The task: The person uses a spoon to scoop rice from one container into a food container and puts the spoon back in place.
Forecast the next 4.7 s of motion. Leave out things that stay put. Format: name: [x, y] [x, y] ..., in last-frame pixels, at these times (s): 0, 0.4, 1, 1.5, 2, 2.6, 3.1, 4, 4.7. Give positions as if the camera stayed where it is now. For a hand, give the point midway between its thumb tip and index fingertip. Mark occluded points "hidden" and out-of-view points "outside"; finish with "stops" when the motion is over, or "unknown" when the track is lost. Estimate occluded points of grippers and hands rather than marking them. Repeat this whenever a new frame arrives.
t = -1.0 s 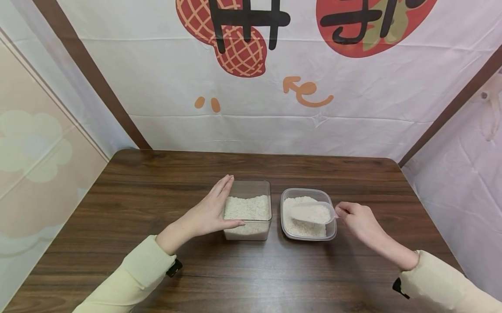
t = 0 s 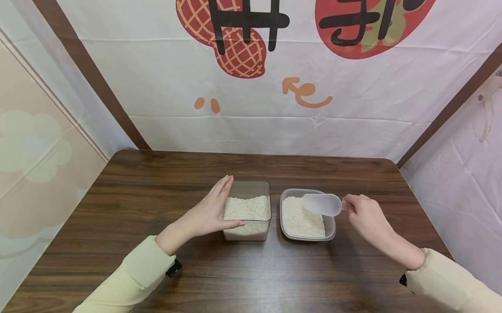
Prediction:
translucent plastic scoop: [324, 204] [323, 195] [310, 184] [296, 180] [283, 184] [273, 190] [266, 189] [259, 186] [254, 191]
right hand: [335, 207] [334, 198] [324, 187] [311, 182] [297, 184] [290, 189] [280, 185] [261, 184] [249, 181]

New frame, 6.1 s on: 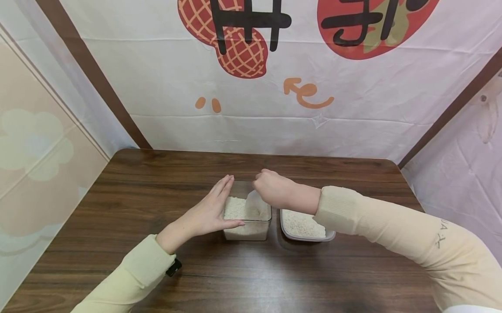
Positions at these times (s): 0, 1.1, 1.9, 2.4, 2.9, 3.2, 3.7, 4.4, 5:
translucent plastic scoop: [256, 202] [253, 207] [247, 208] [243, 209] [241, 209] [241, 208] [241, 208] [245, 205] [247, 203]
right hand: [250, 189] [250, 195] [246, 203] [241, 203] [241, 202] [241, 201] [242, 197] [252, 195] [258, 195]

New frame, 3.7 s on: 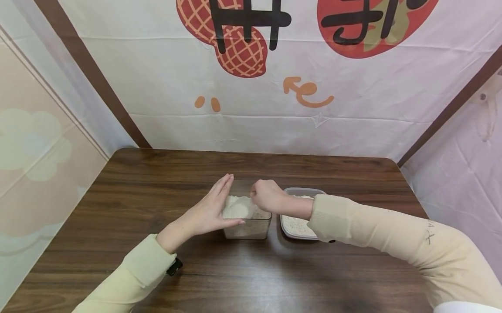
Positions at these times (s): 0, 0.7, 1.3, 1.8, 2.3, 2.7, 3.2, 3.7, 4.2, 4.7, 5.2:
translucent plastic scoop: [241, 208] [245, 205] [248, 203] [249, 203] [252, 201] [257, 198] [268, 195] [279, 195] [294, 195] [311, 197] [324, 199]
right hand: [242, 197] [252, 195] [258, 195] [262, 198] [266, 197] [273, 196] [283, 195] [294, 195] [309, 195] [326, 199] [337, 204]

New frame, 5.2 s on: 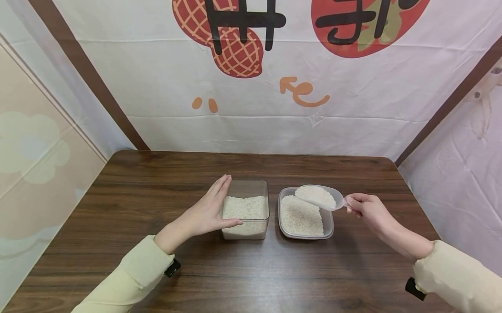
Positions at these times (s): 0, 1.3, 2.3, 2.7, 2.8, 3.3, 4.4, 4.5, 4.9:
translucent plastic scoop: [321, 197] [341, 206] [338, 205] [339, 205] [339, 204] [328, 189] [287, 185] [282, 187] [270, 189]
right hand: [334, 202] [354, 208] [350, 205] [348, 205] [347, 204] [338, 189] [302, 183] [297, 184] [283, 184]

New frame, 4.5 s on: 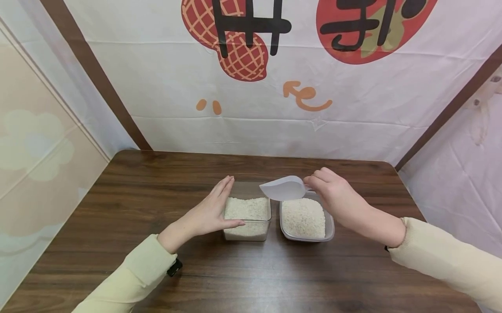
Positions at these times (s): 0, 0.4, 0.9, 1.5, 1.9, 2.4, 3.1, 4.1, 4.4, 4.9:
translucent plastic scoop: [285, 189] [273, 190] [262, 192] [254, 192] [249, 194] [242, 199] [242, 207] stops
right hand: [301, 186] [286, 186] [274, 187] [263, 188] [253, 190] [246, 194] [246, 200] [248, 206] [242, 203] [244, 200]

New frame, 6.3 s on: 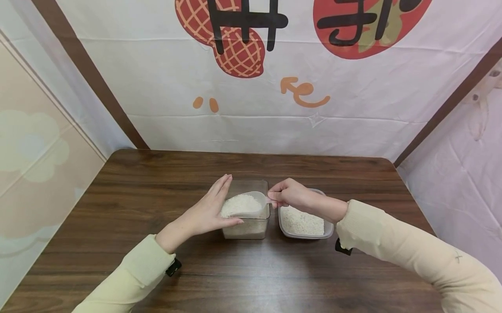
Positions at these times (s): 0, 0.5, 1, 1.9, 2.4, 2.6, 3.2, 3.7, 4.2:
translucent plastic scoop: [246, 204] [249, 202] [256, 198] [269, 193] [279, 192] [285, 191] [301, 196] [310, 203] [314, 213]
right hand: [260, 200] [265, 198] [270, 194] [284, 191] [295, 191] [300, 192] [315, 198] [324, 204] [326, 211]

